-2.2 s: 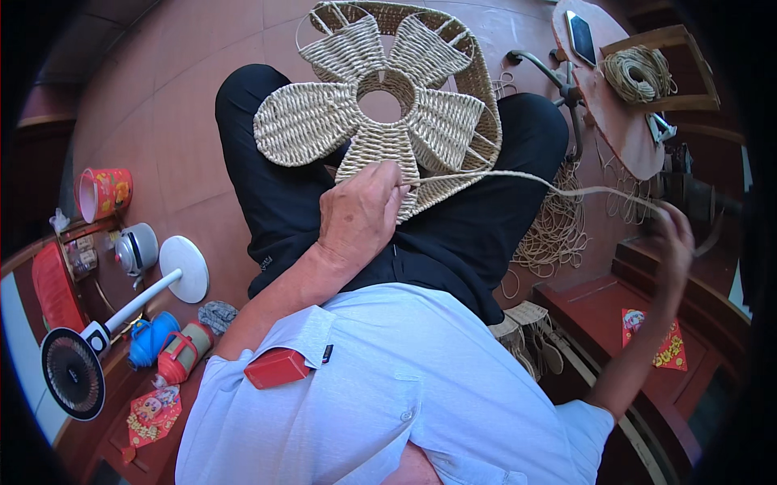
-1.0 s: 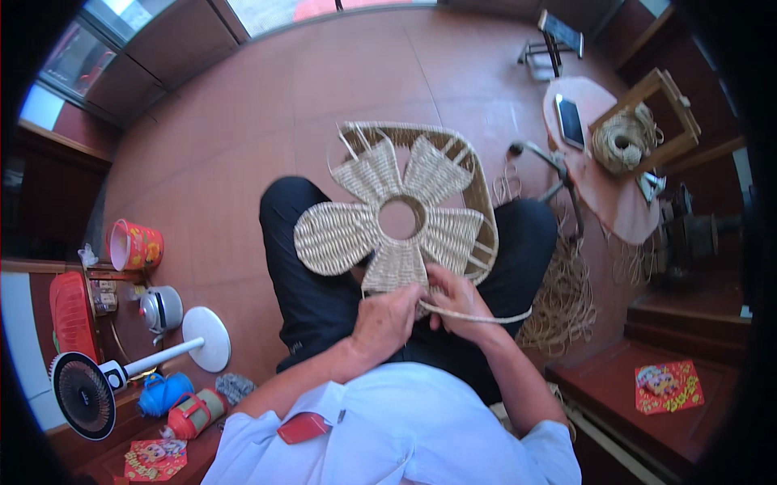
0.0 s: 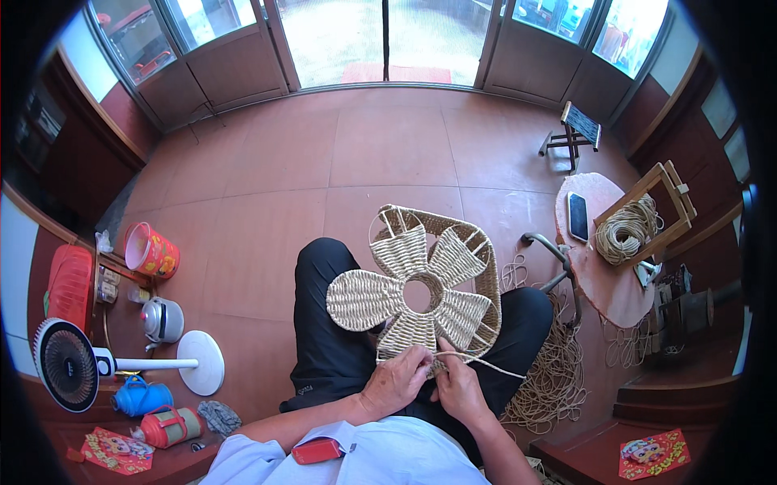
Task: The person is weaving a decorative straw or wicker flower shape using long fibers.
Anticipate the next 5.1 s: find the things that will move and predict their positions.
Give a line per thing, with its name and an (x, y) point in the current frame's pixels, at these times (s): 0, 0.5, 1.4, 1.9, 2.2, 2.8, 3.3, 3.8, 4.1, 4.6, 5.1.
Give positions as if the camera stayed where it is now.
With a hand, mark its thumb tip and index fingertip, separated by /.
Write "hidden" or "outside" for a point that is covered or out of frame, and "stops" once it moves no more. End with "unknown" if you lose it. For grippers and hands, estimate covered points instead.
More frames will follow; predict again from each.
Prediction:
long straw weaving cord: (476, 359) (483, 354) (532, 380) (559, 380) (504, 359) (465, 368) stops
left hand: (426, 368)/(426, 358) (432, 365)/(433, 356) (453, 376)/(453, 365) (449, 369)/(447, 364) (421, 361)/(413, 361) (406, 353)/(400, 349) (413, 356)/(416, 349) (402, 363)/(405, 354) (406, 359)/(405, 354) (405, 361)/(404, 358) (400, 361)/(399, 358)
right hand: (443, 367)/(438, 346) (438, 373)/(429, 345) (645, 359)/(644, 356) (709, 354)/(712, 348) (563, 380)/(563, 367) (422, 380)/(425, 362) (412, 376)/(421, 357) (412, 383)/(407, 364) (414, 381)/(408, 361) (417, 378)/(411, 359) (414, 384)/(421, 363)

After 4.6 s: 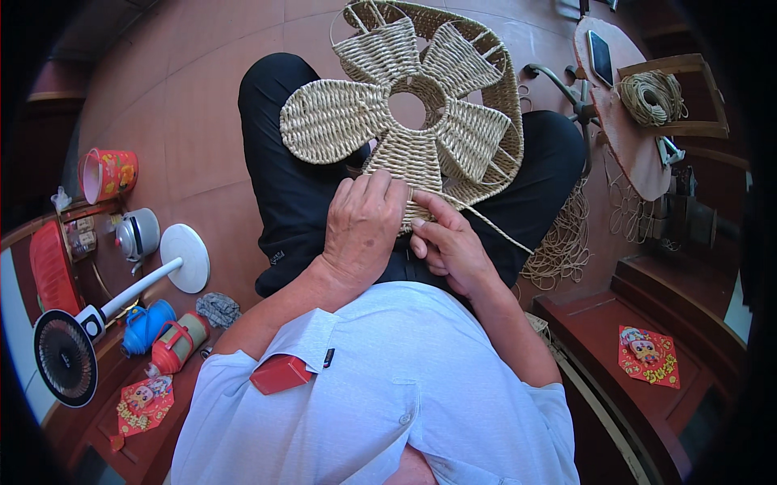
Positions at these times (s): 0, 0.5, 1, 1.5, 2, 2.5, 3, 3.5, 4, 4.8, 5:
long straw weaving cord: (480, 216) (479, 213) (476, 214) (481, 217) (364, 181) (388, 95) (399, 102) (354, 178) (308, 165) (195, 180) (178, 161)
left hand: (398, 200)/(397, 196) (392, 201)/(391, 196) (412, 211)/(417, 199) (395, 195)/(385, 193) (326, 156)/(333, 172) (322, 116)/(329, 112) (367, 190)/(358, 188) (336, 183)/(328, 181) (266, 162)/(267, 147) (34, 189)/(34, 206) (43, 153)/(40, 157)
right hand: (417, 222)/(406, 197) (414, 230)/(420, 201) (407, 220)/(407, 194) (410, 222)/(414, 198) (401, 219)/(397, 189) (377, 228)/(371, 195) (385, 222)/(386, 196) (392, 217)/(395, 196) (394, 221)/(398, 201) (360, 193)/(372, 193) (378, 182)/(392, 184)

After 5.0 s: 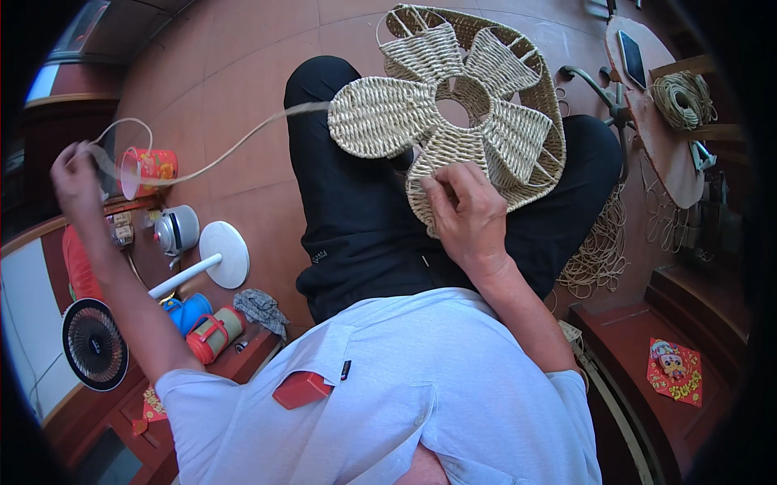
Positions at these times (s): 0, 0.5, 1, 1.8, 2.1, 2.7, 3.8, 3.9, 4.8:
long straw weaving cord: (225, 154) (346, 138) (347, 180) (376, 190) (250, 183) (300, 139) (361, 177) (361, 178) (357, 187)
left hand: (80, 144)/(76, 148) (397, 206)/(420, 187) (398, 201)/(419, 187) (352, 190)/(354, 171) (125, 161)/(130, 161) (255, 160)/(259, 142) (431, 220)/(431, 192) (443, 224)/(440, 195) (431, 229)/(432, 193)
right hand: (425, 181)/(439, 183) (434, 182)/(449, 184) (439, 186)/(449, 183) (432, 200)/(435, 184) (393, 198)/(396, 187) (443, 185)/(454, 189) (456, 201)/(459, 193) (455, 199)/(458, 193) (460, 199)/(464, 197)

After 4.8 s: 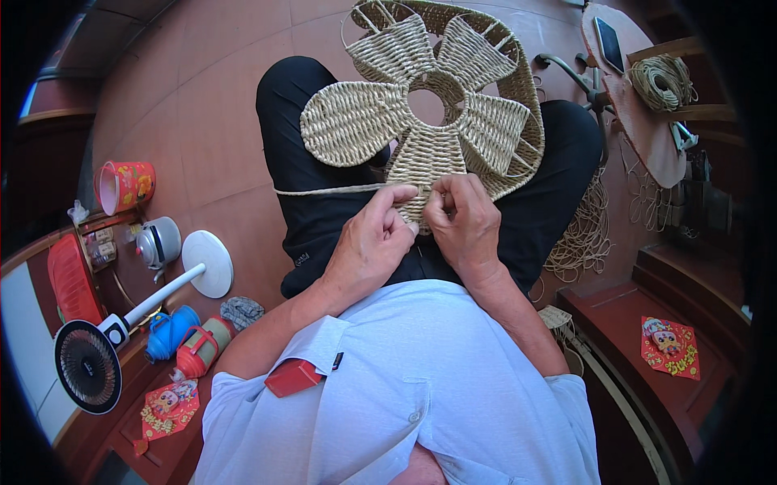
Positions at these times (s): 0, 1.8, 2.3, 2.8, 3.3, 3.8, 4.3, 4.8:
long straw weaving cord: (334, 190) (340, 197) (335, 198) (493, 203) (594, 223) (543, 170) (521, 178) (504, 227)
left hand: (411, 228)/(410, 191) (437, 210)/(452, 193) (447, 200)/(453, 193) (394, 190)/(402, 178) (492, 207)/(490, 202) (448, 183)/(435, 189) (446, 185)/(431, 189) (422, 196)/(432, 190)
right hand: (438, 195)/(442, 193) (469, 199)/(458, 169) (465, 202)/(457, 170) (517, 207)/(517, 194) (696, 231)/(695, 239) (637, 218)/(638, 206) (463, 194)/(472, 172) (461, 191)/(462, 160)

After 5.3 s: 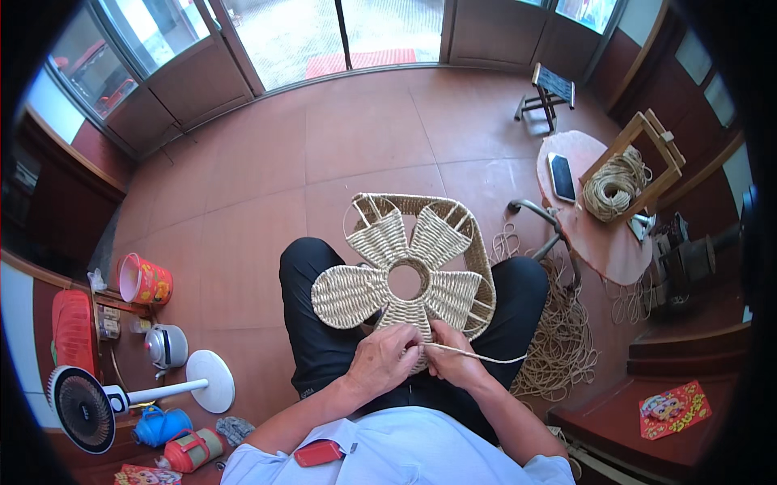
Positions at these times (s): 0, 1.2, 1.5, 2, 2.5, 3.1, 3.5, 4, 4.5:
long straw weaving cord: (474, 354) (518, 336) (567, 346) (527, 275) (522, 360) (547, 365) (452, 344) stops
left hand: (415, 350)/(415, 346) (450, 356)/(452, 340) (466, 354)/(461, 346) (421, 333)/(421, 342) (425, 401)/(416, 400) (437, 418)/(442, 408) (340, 343)/(346, 339) (363, 344)/(367, 333) (398, 353)/(406, 327)
right hand: (421, 344)/(420, 337) (583, 310)/(586, 312) (676, 302)/(674, 305) (600, 298)/(587, 304) (634, 246)/(626, 248) (672, 230)/(662, 219) (477, 336)/(475, 334) (494, 338)/(496, 333) (484, 339)/(485, 335)

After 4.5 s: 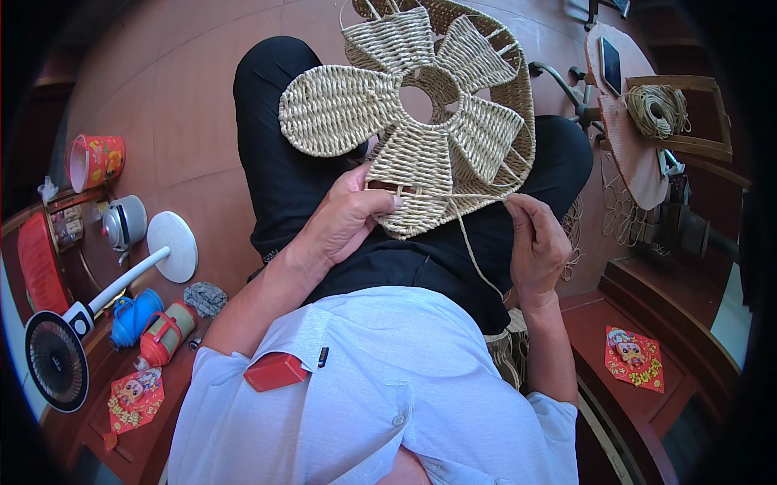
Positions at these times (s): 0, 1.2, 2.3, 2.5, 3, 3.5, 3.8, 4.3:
long straw weaving cord: (467, 196) (514, 243) (517, 231) (502, 225) (432, 112) (233, 86) (159, 77) (408, 181)
left hand: (400, 201)/(410, 165) (376, 202)/(372, 174) (353, 185)/(368, 160) (352, 185)/(355, 179) (355, 205)/(375, 211) (177, 142)/(195, 139) (95, 167)/(131, 151) (360, 198)/(375, 178)
right hand: (511, 204)/(515, 199) (408, 196)/(419, 186) (412, 195)/(423, 189) (381, 187)/(390, 180) (611, 25)/outside (481, 136)/(464, 128) (332, 209)/(330, 189) (444, 170)/(444, 178)

